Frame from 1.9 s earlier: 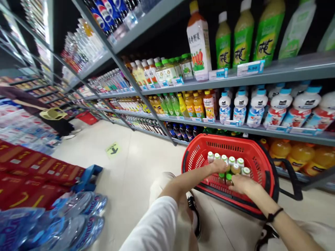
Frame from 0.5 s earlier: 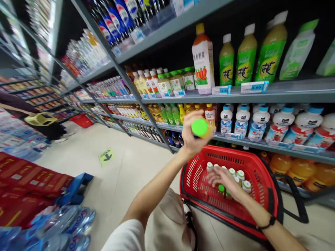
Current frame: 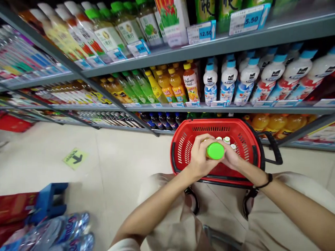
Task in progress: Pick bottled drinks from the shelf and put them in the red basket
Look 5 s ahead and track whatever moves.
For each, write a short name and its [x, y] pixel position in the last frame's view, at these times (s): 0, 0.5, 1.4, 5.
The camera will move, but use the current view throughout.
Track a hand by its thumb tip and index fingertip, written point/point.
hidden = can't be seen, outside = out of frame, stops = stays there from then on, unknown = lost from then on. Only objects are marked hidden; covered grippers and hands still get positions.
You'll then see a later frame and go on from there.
green-capped juice bottle: [215, 151] [212, 147] [202, 138] hidden
green-capped juice bottle: [128, 29] [128, 29] [128, 29] [146, 49]
left hand: [225, 151]/[216, 140] [224, 147]/[213, 136] [190, 123]/[196, 122] [160, 60]/[120, 14]
right hand: [211, 142]/[210, 145] [213, 141]/[207, 141] [206, 151]/[210, 133] [200, 165]/[198, 164]

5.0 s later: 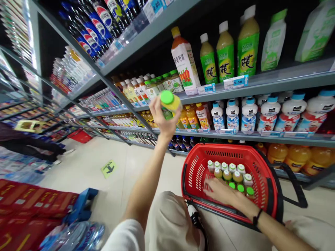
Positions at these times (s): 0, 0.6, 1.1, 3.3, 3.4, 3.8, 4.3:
green-capped juice bottle: [171, 105] [215, 172] [213, 167] [211, 183] [211, 183] [211, 184] [209, 185]
left hand: [178, 108]/[161, 93] [218, 180]/[214, 166] [218, 175]/[209, 157] [214, 177]/[209, 174] [215, 177]/[210, 175] [215, 179]/[211, 177] [208, 152]/[205, 154]
right hand: [207, 189]/[206, 188] [212, 176]/[210, 157] [212, 179]/[211, 164] [233, 180]/[233, 180] [233, 180]/[234, 180] [230, 180]/[232, 180] [225, 191]/[226, 190]

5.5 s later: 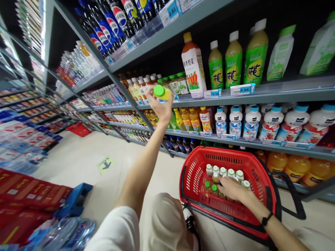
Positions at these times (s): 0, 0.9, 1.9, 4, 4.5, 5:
green-capped juice bottle: hidden [215, 183] [214, 164] [200, 183] stops
green-capped juice bottle: hidden [162, 87] [162, 87] [162, 87] [163, 87] [156, 91]
right hand: [219, 185]/[218, 184] [208, 183]/[207, 172] [216, 176]/[221, 167] [230, 190]/[230, 193] unknown

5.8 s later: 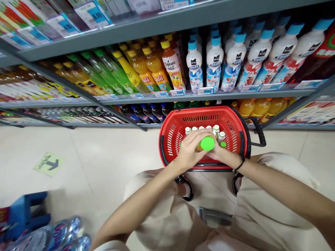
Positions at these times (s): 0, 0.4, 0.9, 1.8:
green-capped juice bottle: [205, 144] [187, 129] [187, 129] [193, 137]
left hand: [212, 147]/[214, 137] [177, 115]/[178, 119] [174, 114]/[178, 120] [186, 130]/[177, 144]
right hand: [206, 124]/[200, 133] [198, 126]/[193, 137] [199, 130]/[190, 127] [204, 133]/[201, 135]

